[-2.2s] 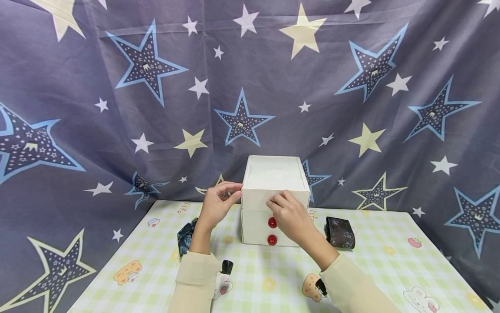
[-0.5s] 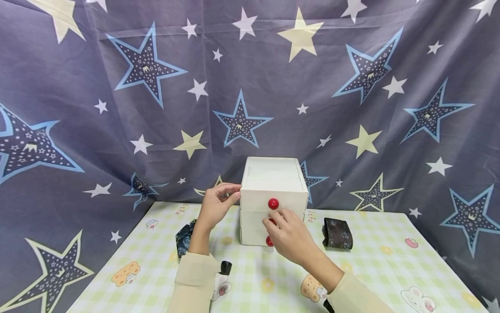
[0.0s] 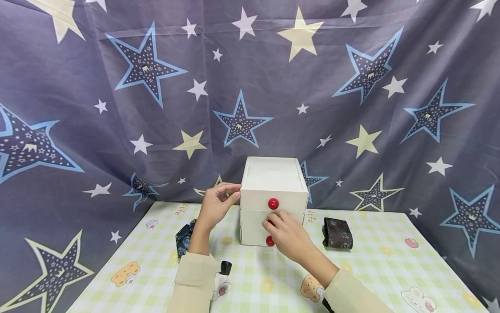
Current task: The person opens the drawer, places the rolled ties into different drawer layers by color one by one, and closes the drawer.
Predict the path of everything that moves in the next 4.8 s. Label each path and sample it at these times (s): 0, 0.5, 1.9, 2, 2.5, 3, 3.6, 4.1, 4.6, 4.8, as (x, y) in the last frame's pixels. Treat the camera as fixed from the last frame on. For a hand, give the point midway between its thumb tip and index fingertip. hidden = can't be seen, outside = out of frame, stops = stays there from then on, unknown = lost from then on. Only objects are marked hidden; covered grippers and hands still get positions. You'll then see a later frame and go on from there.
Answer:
right hand: (262, 224) (260, 225) (262, 225) (262, 225) (262, 227) (262, 229) (262, 232) (262, 234) stops

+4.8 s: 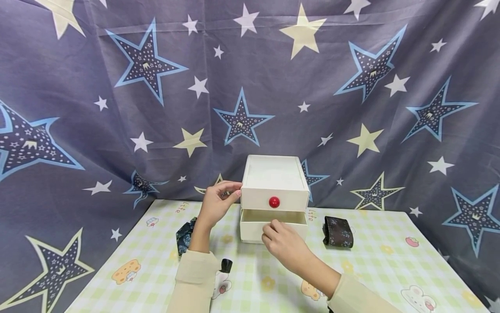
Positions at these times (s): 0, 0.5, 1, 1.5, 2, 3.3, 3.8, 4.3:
white drawer with red knob: (273, 225) (273, 226) (273, 228) (273, 230) (273, 232) (275, 237) stops
right hand: (263, 235) (263, 239) (263, 241) (263, 244) (263, 249) (264, 258) (264, 262) (264, 266)

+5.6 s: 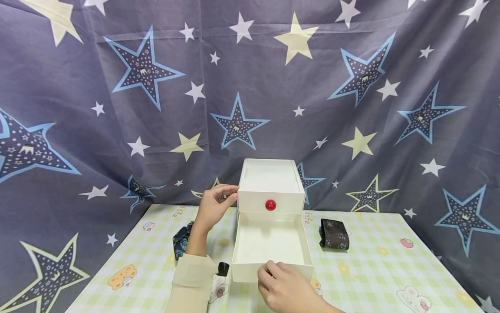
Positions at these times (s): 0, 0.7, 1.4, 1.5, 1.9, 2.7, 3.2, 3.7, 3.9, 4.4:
right hand: (257, 280) (255, 289) (255, 300) (255, 300) (254, 303) (264, 274) (283, 249) (305, 227) (311, 224) (316, 224)

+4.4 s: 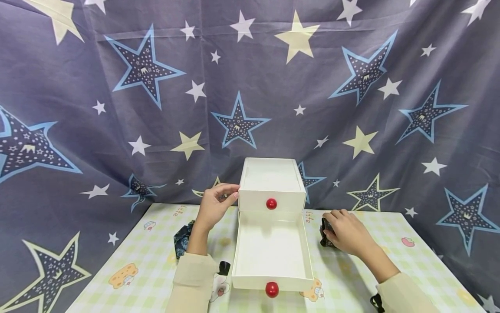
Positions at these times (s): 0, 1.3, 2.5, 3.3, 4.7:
rolled brown floral tie: (330, 233) (331, 232) (332, 222) (330, 207) (304, 226)
right hand: (317, 223) (319, 233) (323, 222) (325, 208) (299, 231)

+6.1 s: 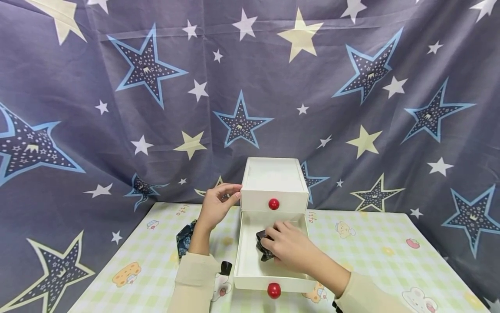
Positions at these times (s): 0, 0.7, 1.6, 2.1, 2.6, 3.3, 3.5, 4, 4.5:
right hand: (263, 247) (256, 257) (255, 255) (252, 274) (250, 296) (255, 306) (257, 303) (259, 292) (260, 285)

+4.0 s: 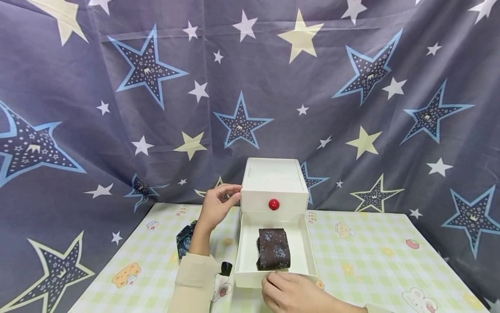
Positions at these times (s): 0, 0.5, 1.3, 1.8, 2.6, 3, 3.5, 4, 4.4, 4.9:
white drawer with red knob: (275, 250) (275, 250) (274, 245) (274, 243) (273, 238) (273, 237) (273, 234) (273, 232) stops
right hand: (260, 292) (261, 285) (261, 269) (261, 264) (261, 258) (261, 255) (261, 250) (261, 246) (261, 243) (261, 239)

